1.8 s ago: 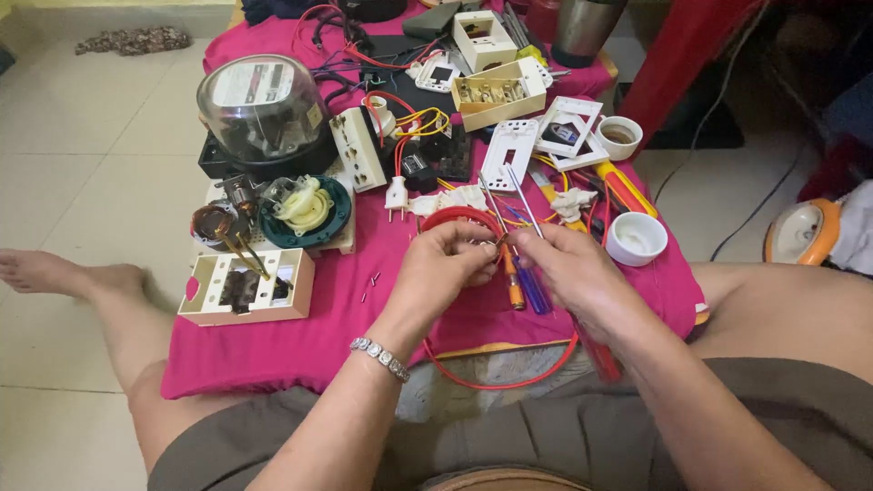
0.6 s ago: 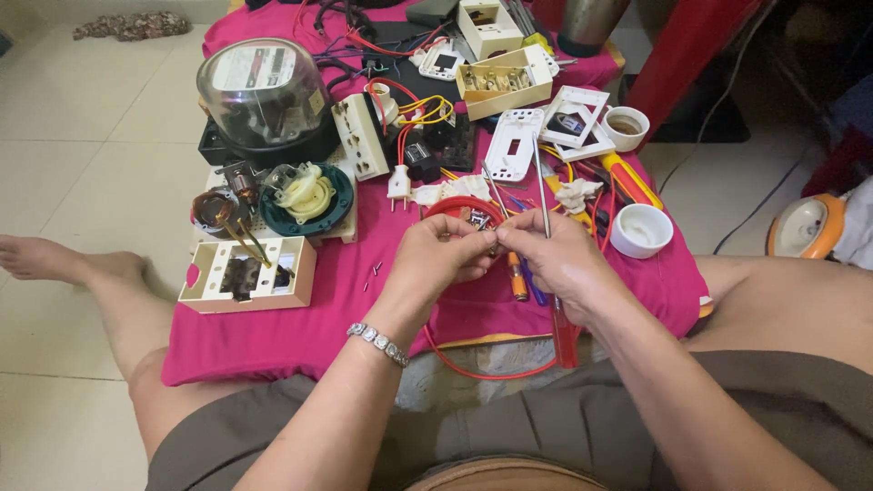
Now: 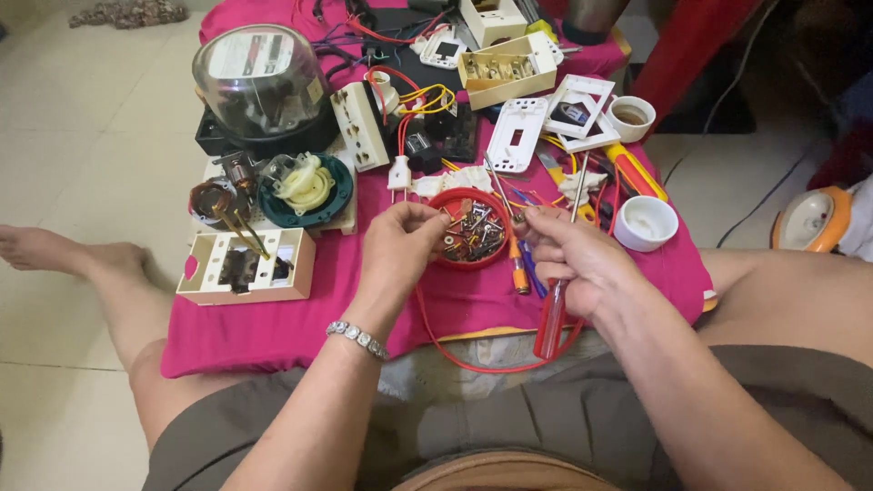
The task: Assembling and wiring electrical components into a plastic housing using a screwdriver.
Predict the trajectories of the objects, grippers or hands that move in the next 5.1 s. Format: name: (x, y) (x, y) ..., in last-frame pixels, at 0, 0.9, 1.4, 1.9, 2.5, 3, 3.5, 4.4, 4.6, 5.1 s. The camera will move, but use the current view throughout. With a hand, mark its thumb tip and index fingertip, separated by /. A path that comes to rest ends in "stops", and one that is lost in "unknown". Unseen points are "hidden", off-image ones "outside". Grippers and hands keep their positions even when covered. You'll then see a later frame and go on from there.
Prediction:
long screwdriver with red handle: (566, 254) (550, 258) (551, 258) (547, 250) (544, 250) (553, 253) (555, 257) (567, 240) stops
small brass terminal piece: (520, 215) (506, 220) (502, 223) (504, 212) (502, 209) (512, 204) (509, 216) (512, 204) stops
small metal screw: hidden hidden hidden hidden hidden hidden (413, 224) (448, 183) (453, 179) (497, 208)
left hand: (446, 222)/(439, 220) (499, 232)/(498, 219) (499, 237)/(499, 219) (496, 227)/(503, 212) (492, 218)/(500, 204) (477, 215)/(481, 194) (403, 225)/(398, 215) (449, 195)/(456, 191) (450, 188)/(455, 183) (490, 221)/(491, 210)
right hand: (529, 212)/(535, 214) (503, 216)/(519, 225) (503, 217)/(520, 223) (501, 210)/(520, 216) (500, 209)/(516, 209) (516, 204)/(535, 209) (517, 216)/(536, 221) (523, 204)/(532, 202) stops

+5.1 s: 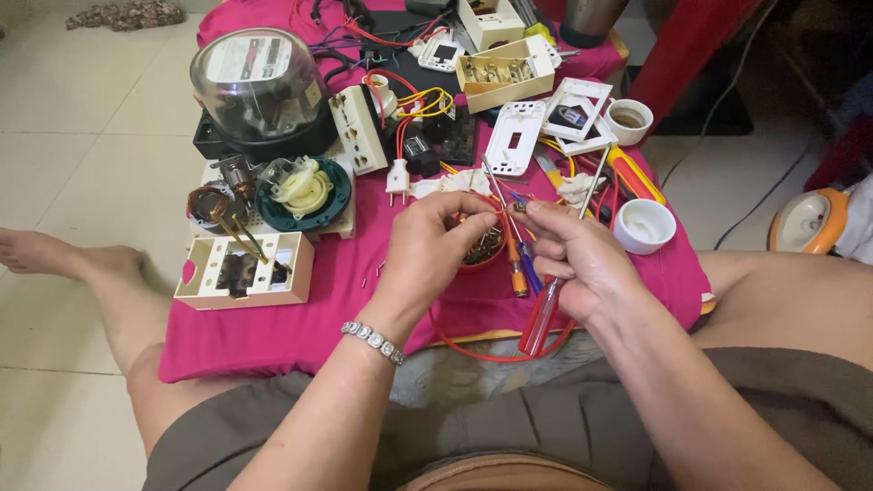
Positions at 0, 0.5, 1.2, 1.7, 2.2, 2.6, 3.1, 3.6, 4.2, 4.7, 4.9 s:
long screwdriver with red handle: (572, 245) (575, 244) (571, 242) (567, 242) (567, 240) (571, 229) (570, 228) (565, 222) (567, 225) (565, 221) (560, 228)
left hand: (490, 224)/(491, 213) (493, 224)/(494, 215) (494, 226)/(496, 220) (491, 221)/(498, 209) (491, 222)/(492, 208) (491, 223)/(493, 204) (493, 221)/(500, 201) (488, 215)/(499, 197) (494, 221)/(500, 203) (494, 224)/(496, 209) (490, 228)/(495, 211)
right hand: (528, 208)/(536, 205) (529, 210)/(539, 208) (525, 211)/(536, 210) (527, 205)/(534, 206) (521, 204)/(528, 203) (520, 199)/(525, 196) (517, 201)/(522, 196) (507, 207)/(518, 192) (511, 210)/(524, 190) (511, 219)/(520, 197) (505, 218)/(515, 198)

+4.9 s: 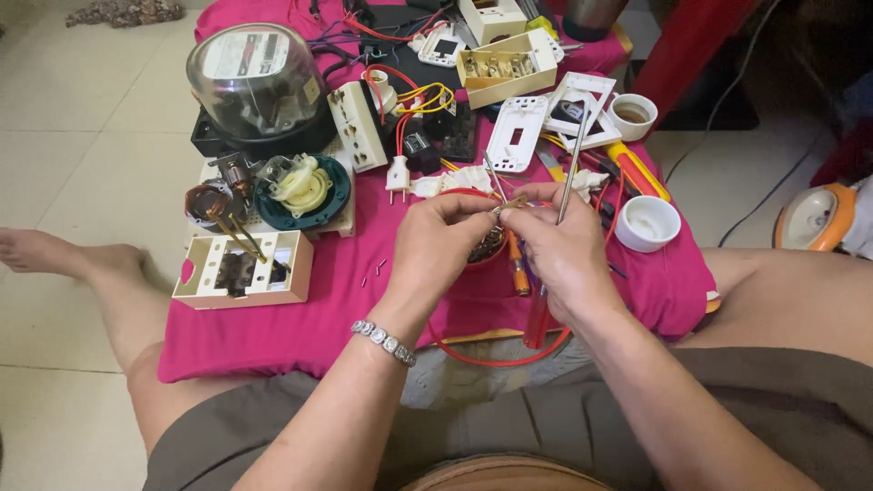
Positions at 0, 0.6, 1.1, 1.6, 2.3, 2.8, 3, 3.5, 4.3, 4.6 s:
long screwdriver with red handle: (561, 225) (557, 223) (554, 224) (549, 254) (513, 262) (502, 261) (500, 262) (525, 263) (551, 221) (549, 220)
small brass terminal piece: (511, 203) (505, 207) (501, 209) (488, 213) (487, 204) (451, 176) (452, 176) (450, 186) (505, 231) (501, 234)
small metal screw: (496, 210) (494, 212) (491, 214) (479, 220) (482, 215) hidden hidden hidden hidden hidden
left hand: (491, 225)/(495, 209) (489, 227)/(492, 211) (483, 231)/(491, 213) (470, 234)/(478, 218) (483, 223)/(481, 201) (451, 196)/(449, 177) (450, 196)/(448, 176) (442, 210)/(443, 192) (497, 249)/(503, 232) (495, 252)/(502, 235)
right hand: (505, 216)/(515, 195) (502, 220)/(509, 197) (500, 224)/(508, 199) (512, 205)/(507, 219) (492, 241)/(490, 231) (491, 285)/(478, 249) (491, 286)/(476, 241) (520, 280)/(513, 245) (511, 232)/(511, 221) (512, 238)/(514, 224)

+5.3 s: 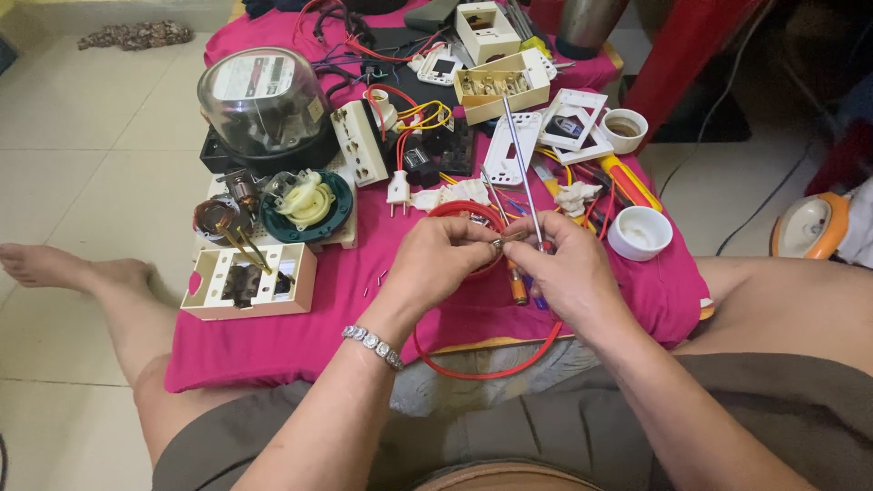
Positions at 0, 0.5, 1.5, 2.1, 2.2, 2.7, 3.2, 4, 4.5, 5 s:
left hand: (493, 259)/(496, 247) (495, 259)/(499, 239) (495, 249)/(501, 234) (495, 252)/(497, 238) (495, 253)/(497, 238) (489, 247)/(498, 228) (492, 248)/(496, 229) stops

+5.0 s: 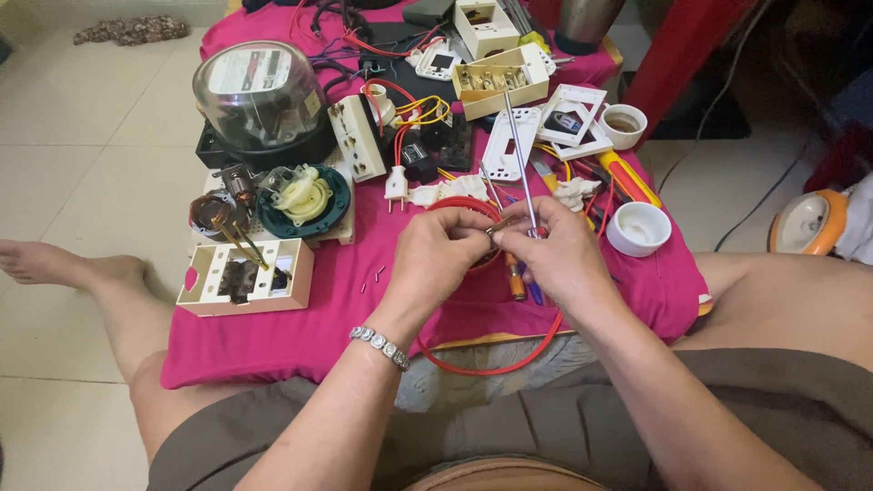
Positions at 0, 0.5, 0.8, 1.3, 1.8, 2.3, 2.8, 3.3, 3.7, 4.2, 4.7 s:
long screwdriver with red handle: (532, 221) (525, 262) (541, 288) (532, 297) (530, 294) (525, 294) (524, 299) stops
small brass terminal piece: (498, 226) (436, 195) (433, 200) (430, 197) (426, 195) (430, 195) (434, 196) stops
left hand: (487, 247)/(493, 230) (421, 223)/(429, 204) (420, 226)/(427, 208) (415, 218)/(421, 205) (413, 215)/(419, 204) (417, 214)/(422, 204) stops
right hand: (502, 242)/(505, 219) (523, 288)/(521, 238) (542, 306)/(530, 264) (540, 329)/(523, 288) (538, 327)/(523, 290) (533, 325)/(517, 288) (537, 308)/(514, 286) (537, 316)/(525, 305) (530, 323)/(525, 307) (535, 327)/(528, 307) (538, 328)/(532, 304)

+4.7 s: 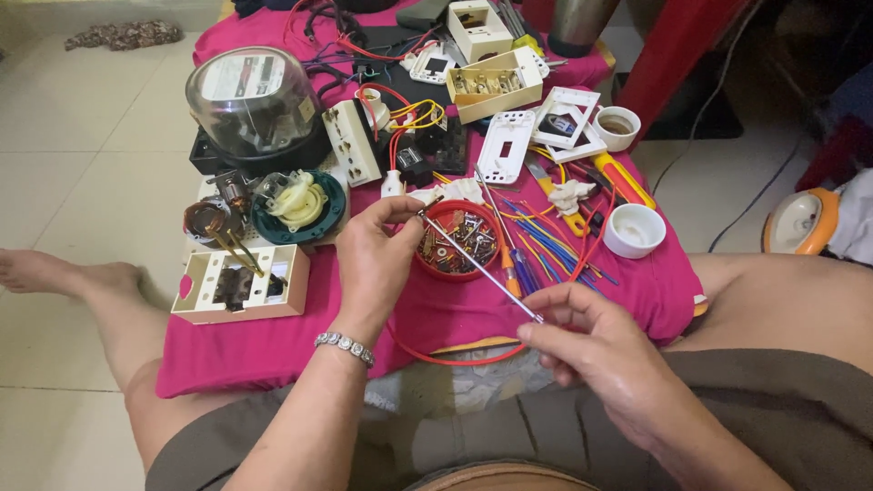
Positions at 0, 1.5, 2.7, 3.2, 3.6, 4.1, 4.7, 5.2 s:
right hand: (529, 334)/(523, 310) (529, 328)/(516, 312) (526, 330)/(522, 310) (526, 327)/(518, 312) (537, 315)/(522, 314) (540, 318)/(524, 315) (540, 318)/(523, 314) (538, 325)/(523, 315)

